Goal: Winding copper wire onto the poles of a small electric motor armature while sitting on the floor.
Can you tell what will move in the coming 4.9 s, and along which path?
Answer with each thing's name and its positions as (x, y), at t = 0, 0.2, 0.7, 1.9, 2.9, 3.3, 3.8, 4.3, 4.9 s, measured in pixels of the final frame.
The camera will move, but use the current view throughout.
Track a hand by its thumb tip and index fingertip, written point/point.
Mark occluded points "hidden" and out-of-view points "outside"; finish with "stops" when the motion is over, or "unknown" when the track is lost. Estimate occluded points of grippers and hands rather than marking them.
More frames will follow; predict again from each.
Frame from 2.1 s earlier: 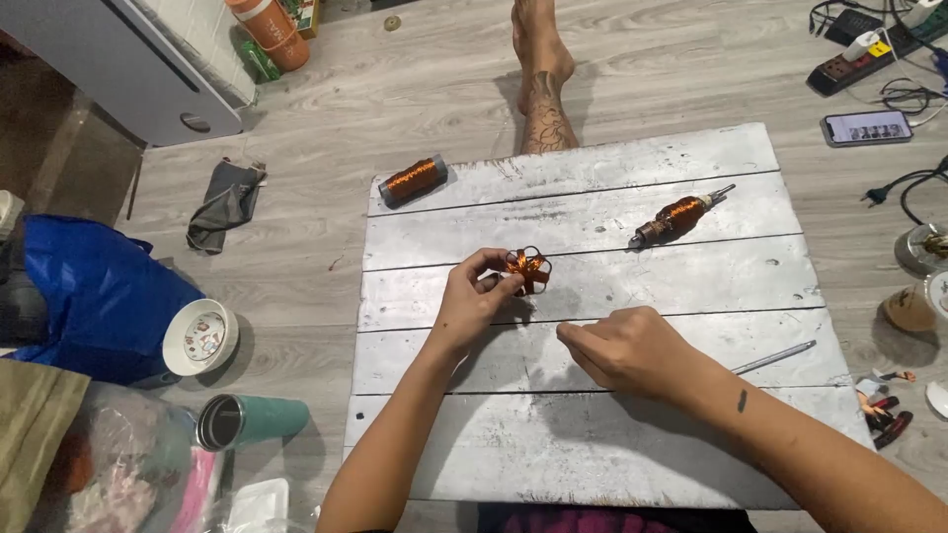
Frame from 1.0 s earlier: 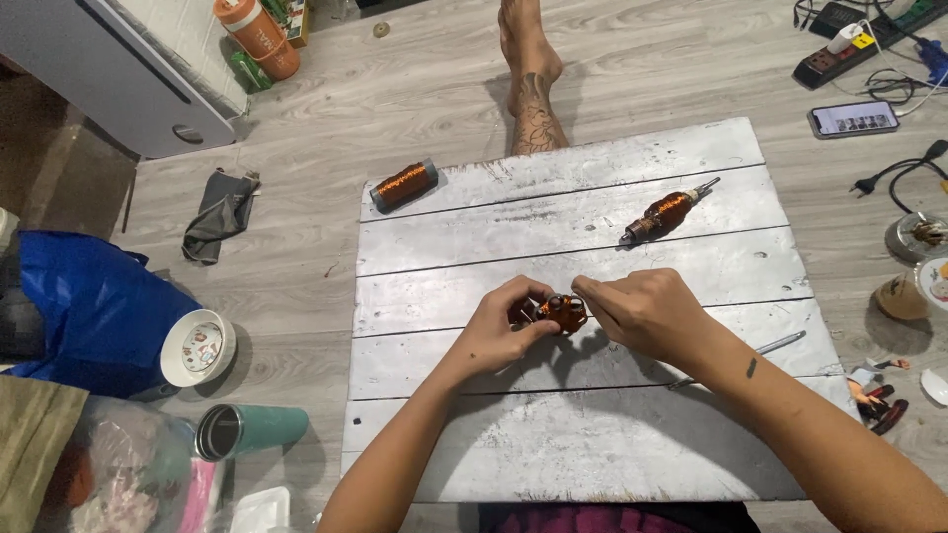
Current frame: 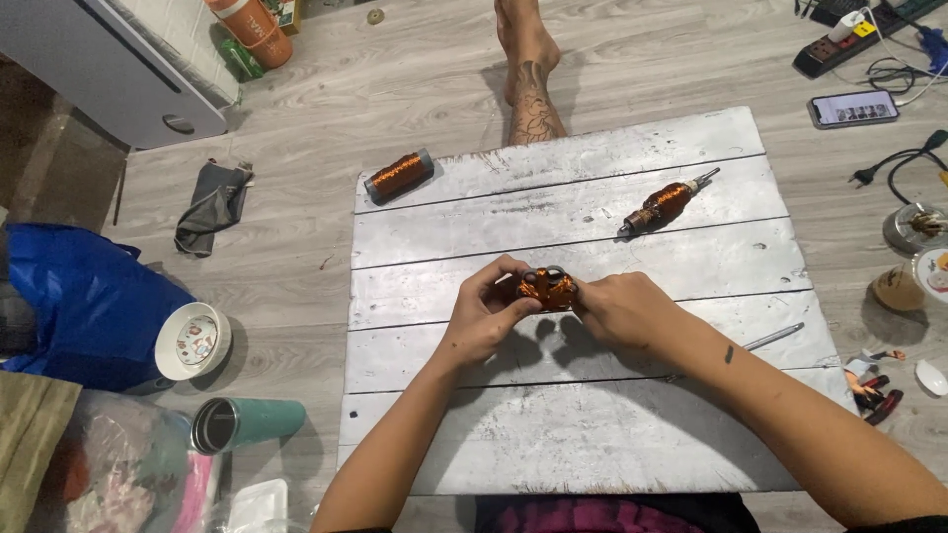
small flower-shaped copper-wound armature: (547, 289) (536, 273) (511, 253) (450, 228) (422, 218) (371, 205) (286, 206) (258, 197) (242, 190)
long copper-wound rotor with metal shaft: (664, 204) (664, 204) (664, 204) (664, 204) (664, 204) (664, 204) (662, 210) (693, 223) (696, 221)
left hand: (541, 303)/(534, 278) (538, 290)/(529, 267) (501, 261)/(496, 243) (443, 236)/(440, 220) (414, 229)/(410, 213) (365, 217)/(358, 204) (278, 218)/(272, 205) (253, 208)/(246, 194) (226, 198)/(236, 195)
right hand: (581, 302)/(575, 295) (574, 301)/(562, 291) (561, 310)/(558, 312) (573, 294)/(564, 303) (497, 266)/(500, 284) (548, 288)/(545, 298) (682, 229)/(644, 193) (684, 249)/(667, 178) (338, 222)/(334, 228)

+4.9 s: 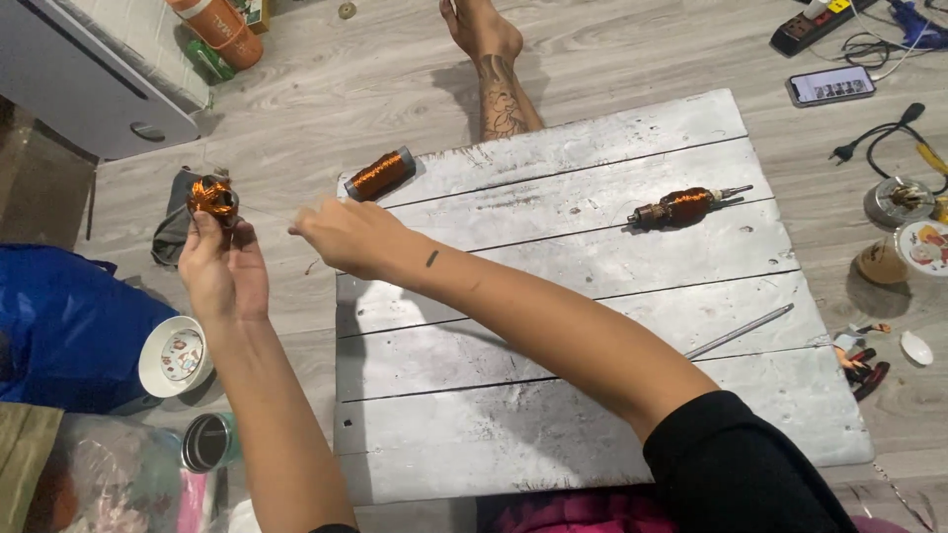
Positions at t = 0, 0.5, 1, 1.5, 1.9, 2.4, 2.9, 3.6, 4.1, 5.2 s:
small flower-shaped copper-wound armature: (213, 200) (183, 191) (109, 176) (111, 136) (469, 164) (499, 185) (529, 266) (469, 235) (477, 237) (501, 245)
left hand: (196, 209)/(208, 204) (174, 199)/(177, 194) (94, 181)/(108, 177) (98, 151)/(99, 132) (460, 176)/(454, 147) (499, 192)/(490, 173) (526, 279)/(519, 251) (462, 246)/(455, 225) (471, 249)/(465, 231) (492, 257)/(488, 238)
right hand: (317, 227)/(314, 234) (461, 247)/(461, 250) (554, 253)/(548, 242) (572, 288)/(568, 201) (486, 203)/(469, 158) (536, 237)/(527, 231) (544, 224)/(537, 222) (529, 300)/(505, 286) (537, 303)/(522, 301) (537, 289)/(526, 292)

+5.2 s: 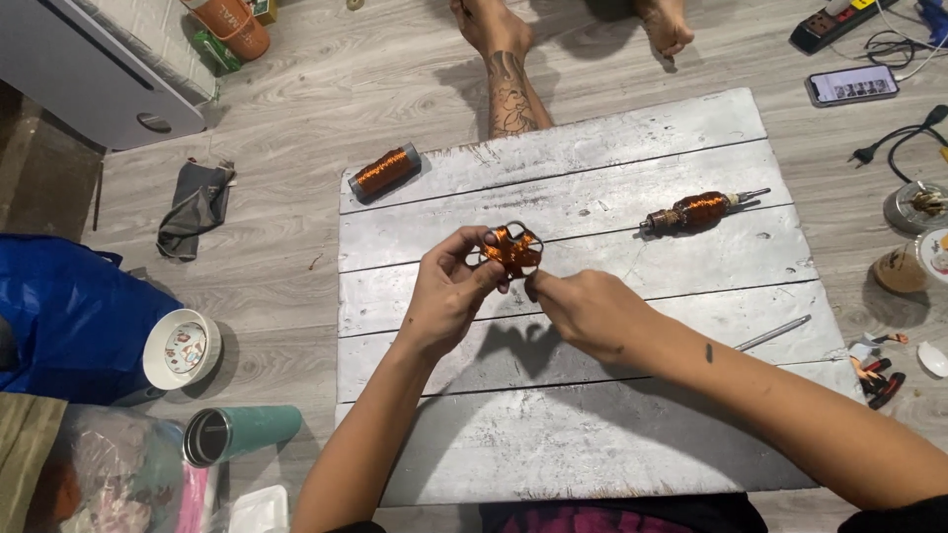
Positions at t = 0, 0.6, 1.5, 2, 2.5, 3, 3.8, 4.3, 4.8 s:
small flower-shaped copper-wound armature: (511, 250) (531, 267) (505, 248) (496, 235) (518, 250) (536, 264) (528, 261) (508, 245) (511, 249)
left hand: (502, 263)/(498, 242) (531, 278)/(526, 253) (498, 257)/(495, 239) (483, 250)/(481, 235) (514, 268)/(509, 249) (530, 277)/(528, 252) (536, 279)/(531, 255) (502, 256)/(497, 231) (509, 260)/(505, 238)
right hand: (547, 295)/(536, 297) (560, 253)/(538, 246) (545, 301)/(544, 307) (555, 326)/(540, 313) (564, 307)/(527, 285) (539, 198)/(516, 197) (554, 242)/(540, 240) (551, 279)/(547, 272) (544, 245)/(532, 245)

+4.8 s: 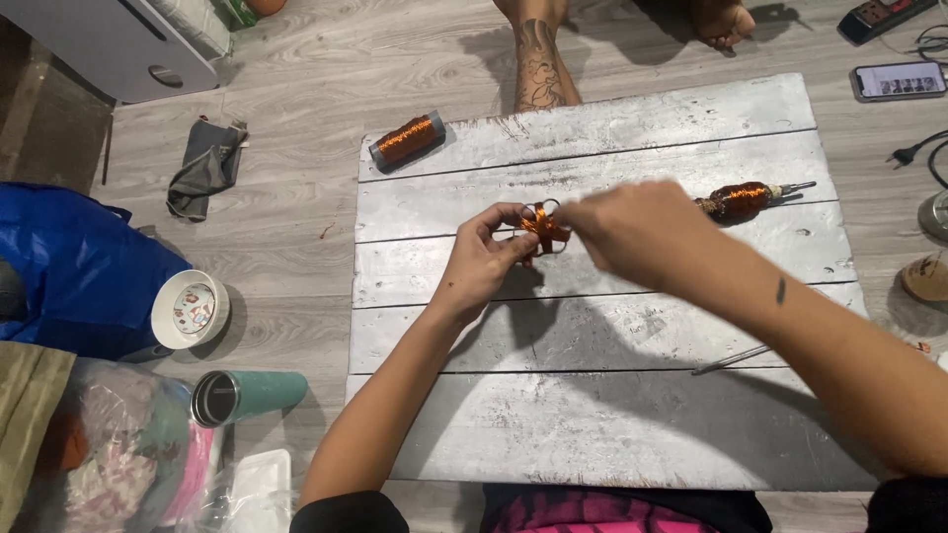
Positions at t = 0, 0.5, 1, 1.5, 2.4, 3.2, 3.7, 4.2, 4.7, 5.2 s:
left hand: (541, 240)/(538, 216) (529, 234)/(528, 208) (526, 227)/(522, 208) (546, 243)/(543, 221) (534, 237)/(535, 212) (560, 246)/(554, 218) (552, 246)/(549, 217) (527, 219)/(524, 200) (557, 242)/(552, 216) (546, 242)/(541, 214)
right hand: (580, 225)/(565, 225) (562, 207)/(543, 204) (575, 276)/(575, 282) (582, 181)/(572, 186) (554, 156)/(534, 155) (590, 220)/(566, 216) (558, 197)/(542, 192) (582, 287)/(570, 284) (576, 171)/(555, 171) (580, 244)/(574, 242)

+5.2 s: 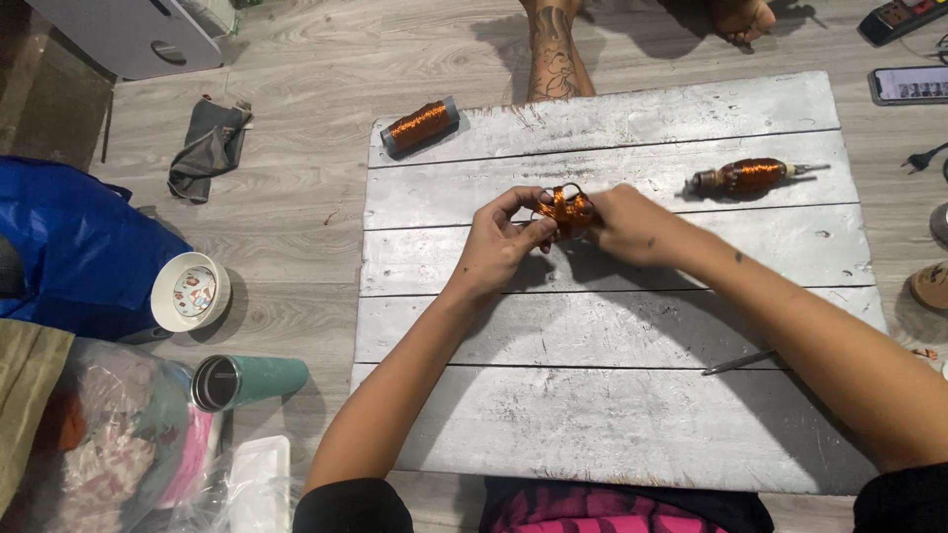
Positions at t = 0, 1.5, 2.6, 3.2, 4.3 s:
small flower-shaped copper-wound armature: (566, 212) (565, 250) (566, 252) (525, 212) (366, 167)
long copper-wound rotor with metal shaft: (752, 179) (752, 179) (752, 179) (692, 181) (777, 184)
left hand: (565, 235)/(560, 206) (581, 266)/(571, 239) (577, 258)/(579, 238) (536, 220)/(536, 207) (375, 173)/(374, 160)
right hand: (594, 239)/(588, 236) (595, 247)/(587, 239) (596, 241)/(589, 236) (682, 199)/(661, 157) (761, 198)/(751, 145)

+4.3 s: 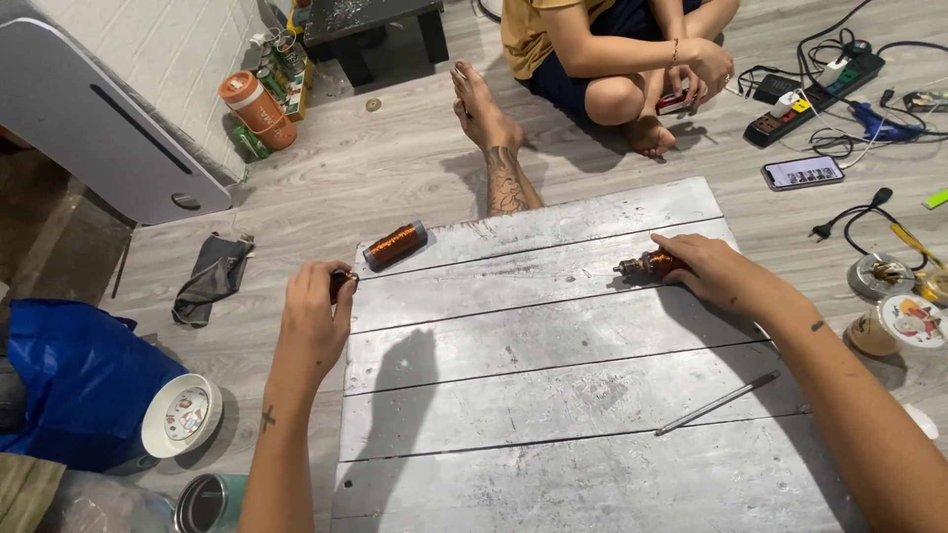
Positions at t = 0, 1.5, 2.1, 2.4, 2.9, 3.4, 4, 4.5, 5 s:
small flower-shaped copper-wound armature: (342, 281) (345, 285) (379, 284) (423, 296) (439, 308) (449, 314) (460, 320) (464, 321) (469, 319)
left hand: (349, 285)/(348, 275) (353, 286)/(350, 278) (390, 288)/(387, 279) (437, 297)/(434, 289) (454, 308)/(453, 302) (462, 312)/(462, 308) (458, 306)/(467, 311) (458, 309)/(461, 317) (461, 307)/(470, 320)
right hand: (669, 277)/(651, 237) (666, 279)/(650, 240) (550, 301)/(534, 247) (476, 325)/(463, 284) (463, 307)/(462, 307) (476, 298)/(473, 301) (483, 295)/(479, 293) (488, 287)/(483, 285) (487, 283)/(477, 289)

